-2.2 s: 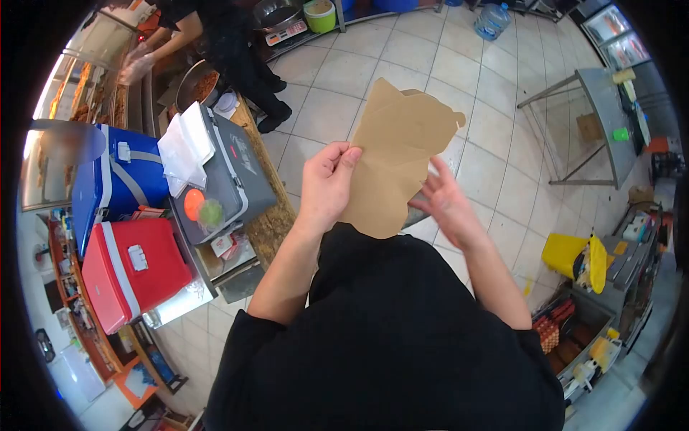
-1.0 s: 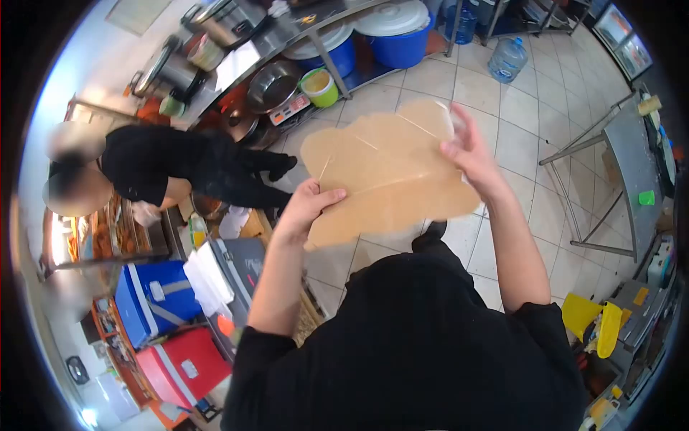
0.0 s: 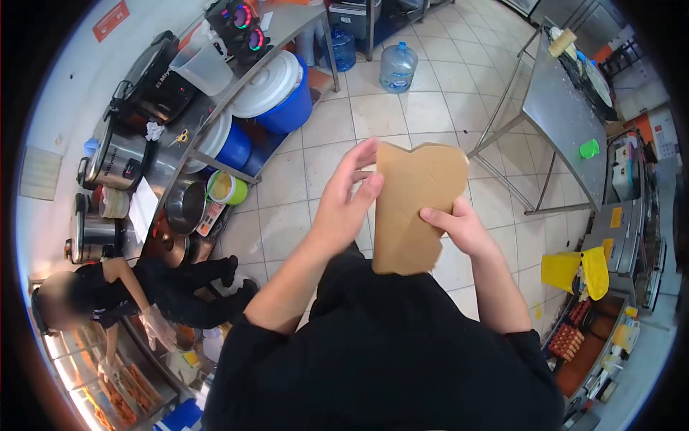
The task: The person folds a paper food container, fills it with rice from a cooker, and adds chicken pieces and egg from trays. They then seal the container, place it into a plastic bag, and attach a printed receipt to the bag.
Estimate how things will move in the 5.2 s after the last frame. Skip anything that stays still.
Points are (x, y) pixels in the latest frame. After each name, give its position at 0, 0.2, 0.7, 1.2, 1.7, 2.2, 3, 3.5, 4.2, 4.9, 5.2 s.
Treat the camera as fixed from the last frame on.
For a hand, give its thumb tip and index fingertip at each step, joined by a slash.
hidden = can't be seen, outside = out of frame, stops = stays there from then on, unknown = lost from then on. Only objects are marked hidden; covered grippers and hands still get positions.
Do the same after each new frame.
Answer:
brown paper food container: (415, 207) (352, 144) (265, 100) (242, 96) (260, 72) (269, 78) (181, 157) (169, 189) (156, 127) (149, 98) (125, 123)
left hand: (379, 171)/(378, 144) (318, 109)/(334, 103) (263, 140)/(272, 124) (221, 93)/(220, 87) (239, 77)/(228, 67) (251, 82)/(239, 77) (160, 166)/(150, 156) (154, 202)/(156, 193) (156, 129)/(148, 126) (129, 105)/(135, 106) (116, 131)/(120, 131)
right hand: (425, 205)/(417, 183) (354, 146)/(370, 115) (291, 98)/(283, 104) (240, 79)/(235, 82) (249, 71)/(242, 78) (257, 63)/(252, 79) (181, 139)/(180, 146) (166, 183)/(171, 187) (158, 124)/(158, 130) (151, 86)/(145, 111) (127, 114)/(127, 121)

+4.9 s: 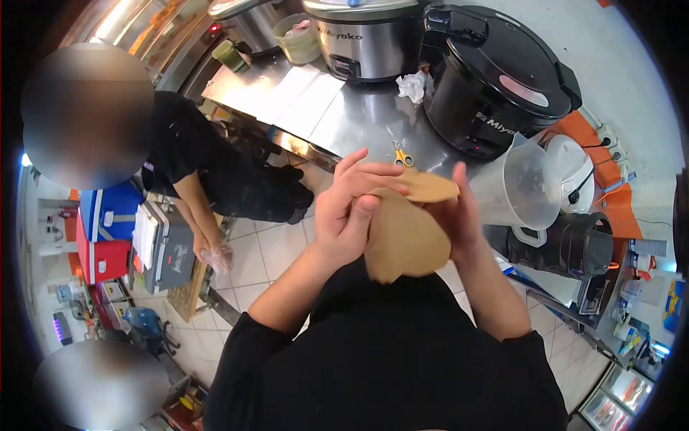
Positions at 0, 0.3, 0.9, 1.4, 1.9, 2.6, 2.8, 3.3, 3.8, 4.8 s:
brown paper food container: (409, 224) (371, 107) (352, 64) (335, 59) (333, 59) (322, 80) (299, 82) (276, 73) (208, 203) (157, 374)
left hand: (377, 196)/(387, 190) (340, 96)/(347, 102) (340, 68)/(338, 49) (322, 67)/(317, 62) (320, 73)/(313, 56) (306, 77)/(302, 63) (283, 77)/(280, 62) (246, 83)/(275, 81) (185, 210)/(195, 192) (156, 382)/(155, 378)
right hand: (464, 163)/(398, 174) (395, 97)/(384, 91) (353, 55)/(356, 57) (337, 52)/(339, 55) (331, 53)/(334, 56) (329, 79)/(334, 80) (312, 76)/(313, 78) (285, 109)/(271, 89) (197, 198)/(193, 199) (157, 379)/(162, 375)

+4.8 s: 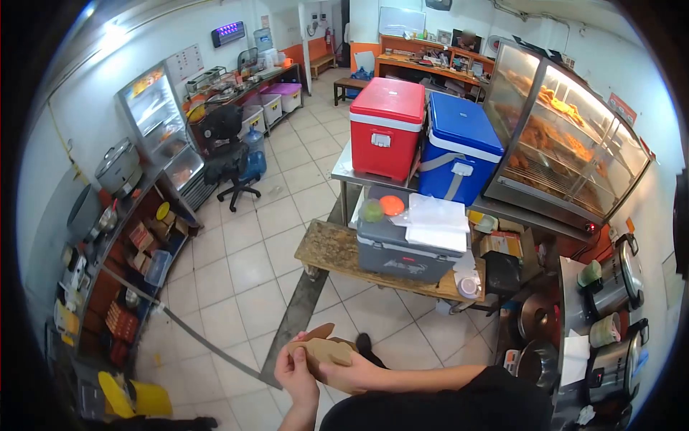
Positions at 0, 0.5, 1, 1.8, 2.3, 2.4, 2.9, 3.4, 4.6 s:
brown paper food container: (323, 353) (224, 237) (219, 163) (271, 96) (325, 84) (335, 82) (375, 69) (411, 68) (457, 66)
left hand: (298, 348)/(299, 339) (201, 234)/(201, 232) (208, 158)/(211, 157) (263, 91)/(265, 93) (323, 81)/(326, 79) (334, 79)/(338, 77) (371, 66)/(374, 66) (411, 66)/(415, 68) (458, 65)/(458, 66)
right hand: (321, 365)/(313, 351) (214, 227)/(212, 237) (217, 154)/(214, 162) (268, 93)/(267, 98) (326, 81)/(325, 85) (338, 80)/(337, 84) (375, 68)/(373, 71) (414, 66)/(412, 69) (466, 69)/(466, 71)

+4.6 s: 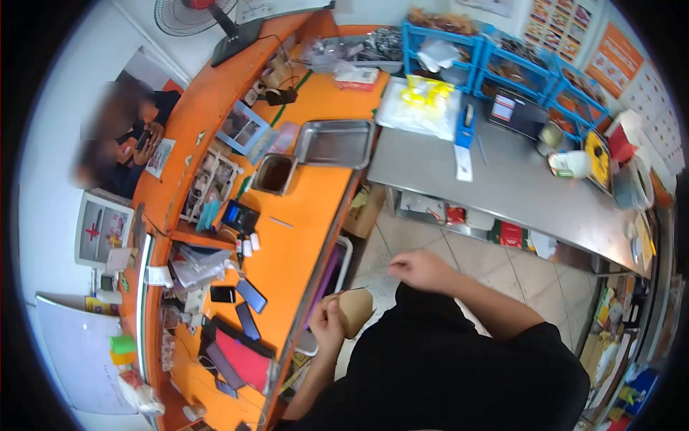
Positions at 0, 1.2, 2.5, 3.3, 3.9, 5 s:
brown paper food container: (351, 311) (268, 232) (257, 225) (244, 254) (281, 266) outside
clear plastic bag with red and white food box: (356, 77) (310, 104) (233, 79) (194, 118) (194, 118) hidden
left hand: (332, 302)/(338, 297) (252, 226)/(258, 234) (244, 222)/(249, 229) (227, 265)/(233, 263) (280, 286)/(270, 276) outside
right hand: (393, 272)/(393, 269) (310, 113)/(307, 105) (205, 47)/(198, 43) (193, 132)/(191, 126) (293, 259)/(301, 264) outside

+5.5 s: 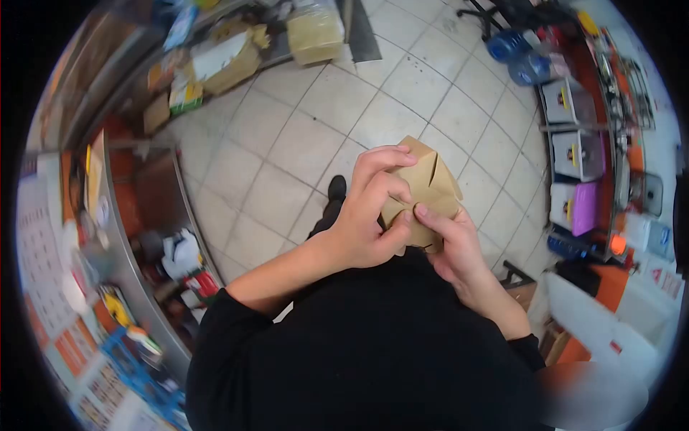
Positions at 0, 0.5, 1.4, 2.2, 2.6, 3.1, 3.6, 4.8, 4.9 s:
brown paper food container: (422, 194) outside hidden hidden hidden outside outside outside outside
left hand: (402, 209)/(403, 197) outside unknown
right hand: (422, 207)/(413, 186) outside unknown

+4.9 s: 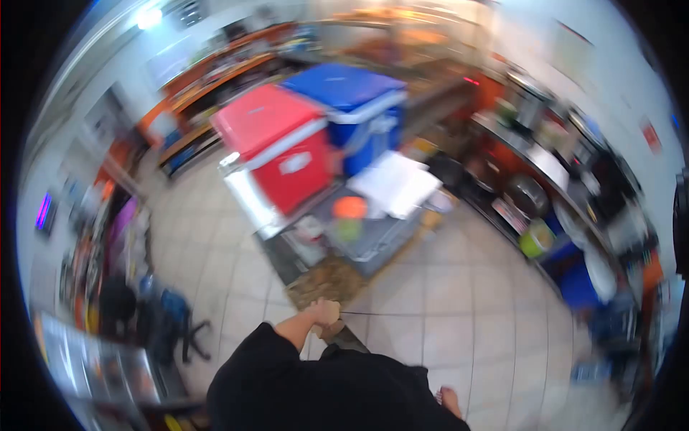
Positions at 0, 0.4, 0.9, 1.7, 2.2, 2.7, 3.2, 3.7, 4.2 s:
brown paper food container: (328, 318) (381, 322) (507, 251) (586, 212) (597, 191) (592, 163) (583, 170) (575, 157) (594, 163)
black rice cooker lid: (621, 178) (621, 178) (621, 178) (623, 174) (649, 176) (655, 203) (654, 180) stops
blue plastic rice scoop: (591, 122) (591, 122) (591, 122) (591, 122) (591, 122) (591, 122) (589, 118) (631, 152) (622, 174)
left hand: (329, 333)/(326, 296) (389, 332)/(374, 301) (509, 257)/(501, 234) (592, 216)/(576, 203) (602, 195)/(589, 181) (597, 168)/(583, 153) (586, 178)/(575, 163) (578, 164)/(568, 147) (594, 168)/(589, 154)
right hand: (440, 388)/(436, 391) (475, 415)/(473, 418) (550, 345)/(547, 346) (617, 151)/(612, 145) (666, 158)/(666, 152) unknown

